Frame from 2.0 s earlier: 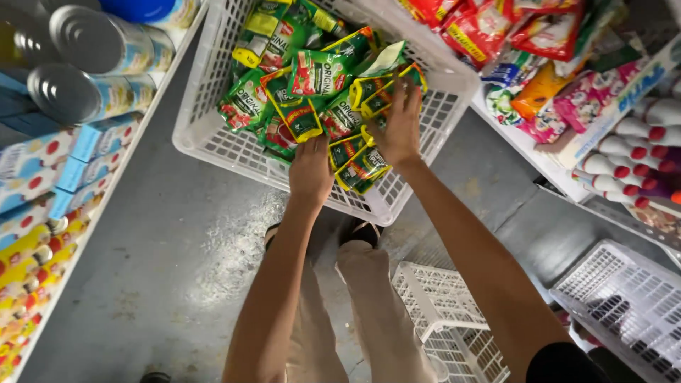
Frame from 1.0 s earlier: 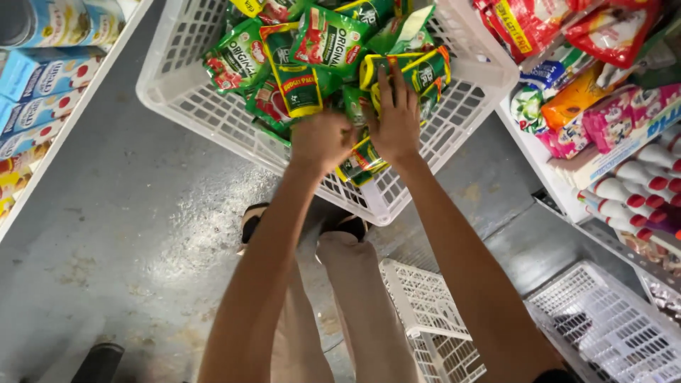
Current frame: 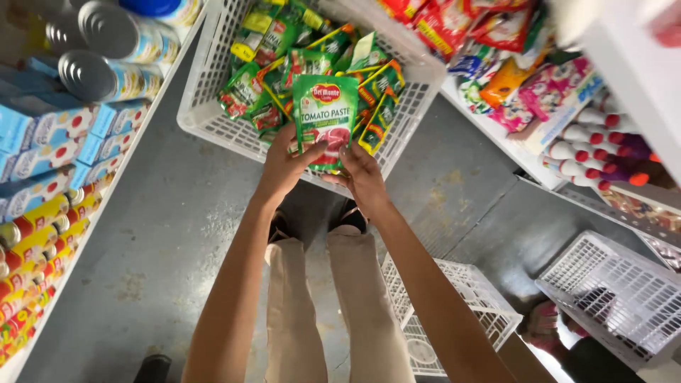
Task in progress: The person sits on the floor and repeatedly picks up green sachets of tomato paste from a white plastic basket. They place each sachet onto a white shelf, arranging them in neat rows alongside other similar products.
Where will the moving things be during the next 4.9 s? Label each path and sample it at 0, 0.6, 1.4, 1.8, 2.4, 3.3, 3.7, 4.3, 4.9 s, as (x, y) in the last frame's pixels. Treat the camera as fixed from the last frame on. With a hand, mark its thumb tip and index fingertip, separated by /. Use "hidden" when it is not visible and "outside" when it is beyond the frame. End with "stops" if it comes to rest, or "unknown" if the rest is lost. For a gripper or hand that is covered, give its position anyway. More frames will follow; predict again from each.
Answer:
right hand: (345, 149)/(332, 142) outside unknown

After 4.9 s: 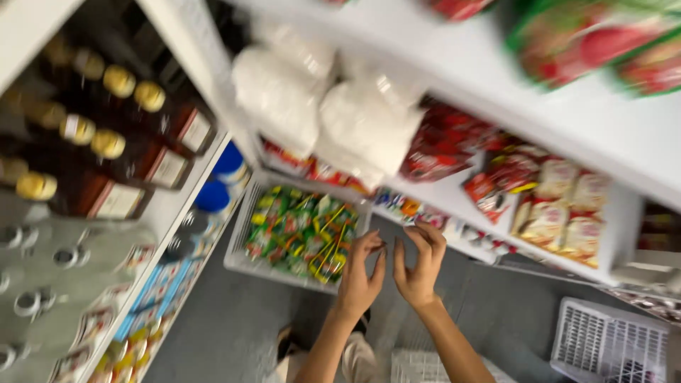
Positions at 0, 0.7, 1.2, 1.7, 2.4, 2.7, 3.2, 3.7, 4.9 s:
green Del Monte Original sauce pouch: hidden (270, 229) (285, 230) (281, 237) (284, 236) (279, 228) (285, 233) (293, 234) (279, 239)
green Del Monte Original sauce pouch: hidden (323, 233) (323, 233) (323, 233) (323, 233) (323, 233) (323, 233) (323, 233) (310, 228)
left hand: (381, 253)/(375, 232) (302, 258)/(301, 248) (288, 242)/(272, 225) (305, 230)/(293, 233) (320, 240)/(296, 239) (289, 233)/(286, 223) (311, 244)/(312, 242) (277, 241)/(288, 235) (310, 237)/(300, 237)
right hand: (401, 241)/(409, 231) (315, 246)/(309, 235) (313, 255)/(308, 244) (313, 254)/(310, 242) (314, 254)/(311, 246) (314, 253)/(311, 246) (316, 254)/(312, 244) (317, 252)/(312, 244) (323, 253)/(323, 242)

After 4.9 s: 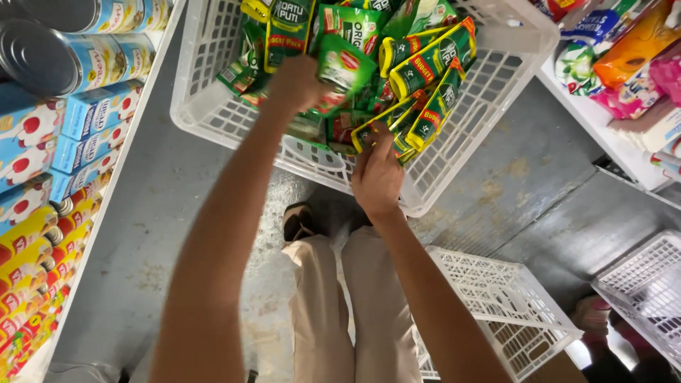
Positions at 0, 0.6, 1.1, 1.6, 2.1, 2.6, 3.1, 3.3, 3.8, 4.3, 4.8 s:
green Del Monte tomato paste pouch: hidden hidden hidden (385, 111) (518, 222) hidden hidden hidden hidden hidden hidden
green Del Monte Original sauce pouch: (340, 72) (295, 74) stops
left hand: (334, 92)/(312, 86) (359, 123)/(365, 116) (362, 127)/(358, 127) (358, 126)/(350, 117) outside/(628, 150) unknown
right hand: (369, 148)/(377, 124) (380, 154)/(391, 128) (386, 151)/(398, 127) (389, 143)/(402, 127) (483, 232)/(502, 200) unknown

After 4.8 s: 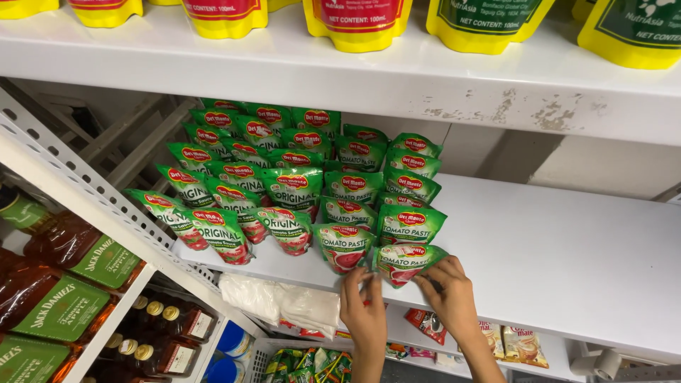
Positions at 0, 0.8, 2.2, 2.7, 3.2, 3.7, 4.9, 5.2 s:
green and yellow Datu Puti pouch: (383, 357) (383, 357) (383, 357) (383, 357) (383, 357) (370, 357) (339, 364) (339, 364)
green and yellow Datu Puti pouch: (364, 345) (364, 345) (364, 345) (364, 345) (364, 345) (364, 345) (376, 354) (374, 371)
left hand: (372, 275)/(365, 265) (400, 282)/(377, 275) outside/(354, 369) outside (398, 377)/(372, 373) (380, 375)/(369, 364) (383, 360)/(384, 339) (375, 378)/(376, 357)
right hand: (416, 279)/(420, 274) (416, 281)/(421, 273) (400, 368)/(398, 359) outside/(385, 378) outside/(392, 375) stops

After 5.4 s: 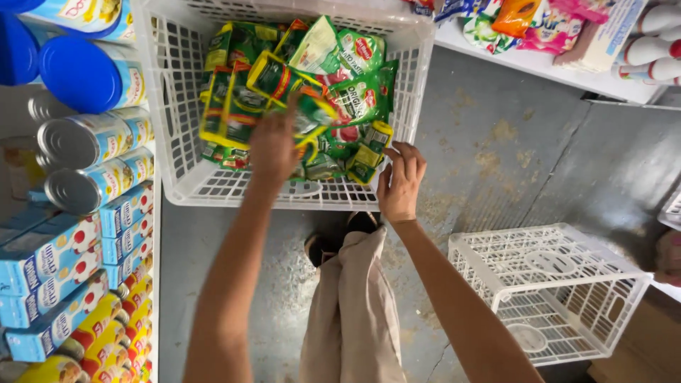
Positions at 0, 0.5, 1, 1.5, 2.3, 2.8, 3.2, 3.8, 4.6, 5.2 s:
green Del Monte tomato paste pouch: (343, 138) (343, 138) (345, 144) (340, 152) (435, 321) hidden hidden hidden hidden hidden
green and yellow Datu Puti pouch: (244, 109) (226, 108) (215, 116) stops
green and yellow Datu Puti pouch: (306, 117) (269, 160) stops
left hand: (296, 146)/(290, 90) (273, 121)/(276, 81) (344, 137)/(321, 127) (339, 146)/(326, 151) (357, 335)/(318, 278) unknown
right hand: (390, 169)/(385, 149) (386, 172)/(385, 153) (384, 179)/(383, 159) (379, 179)/(379, 157) (472, 246)/(449, 222) unknown

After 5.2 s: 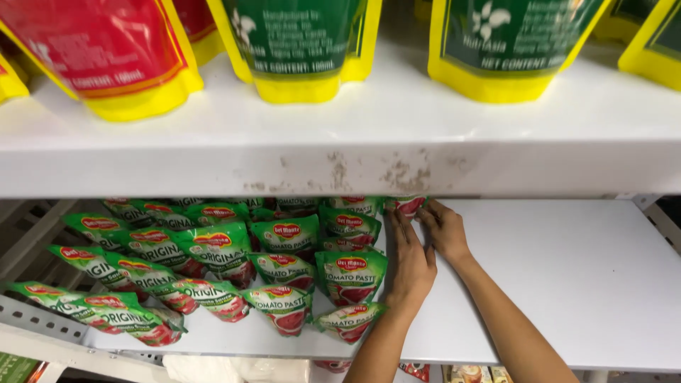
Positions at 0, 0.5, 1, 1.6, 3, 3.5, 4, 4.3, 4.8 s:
green Del Monte tomato paste pouch: (408, 206) (405, 187) (406, 187) (407, 190) hidden hidden hidden hidden hidden
left hand: (430, 248)/(397, 211) (429, 244)/(394, 207) (430, 244)/(393, 209) (432, 248)/(396, 212) outside outside (340, 378)/(332, 363) (342, 382)/(331, 367) (337, 382)/(334, 375)
right hand: (423, 212)/(420, 212) (423, 210)/(419, 204) (423, 214)/(421, 211) (425, 215)/(422, 211) outside outside outside outside outside

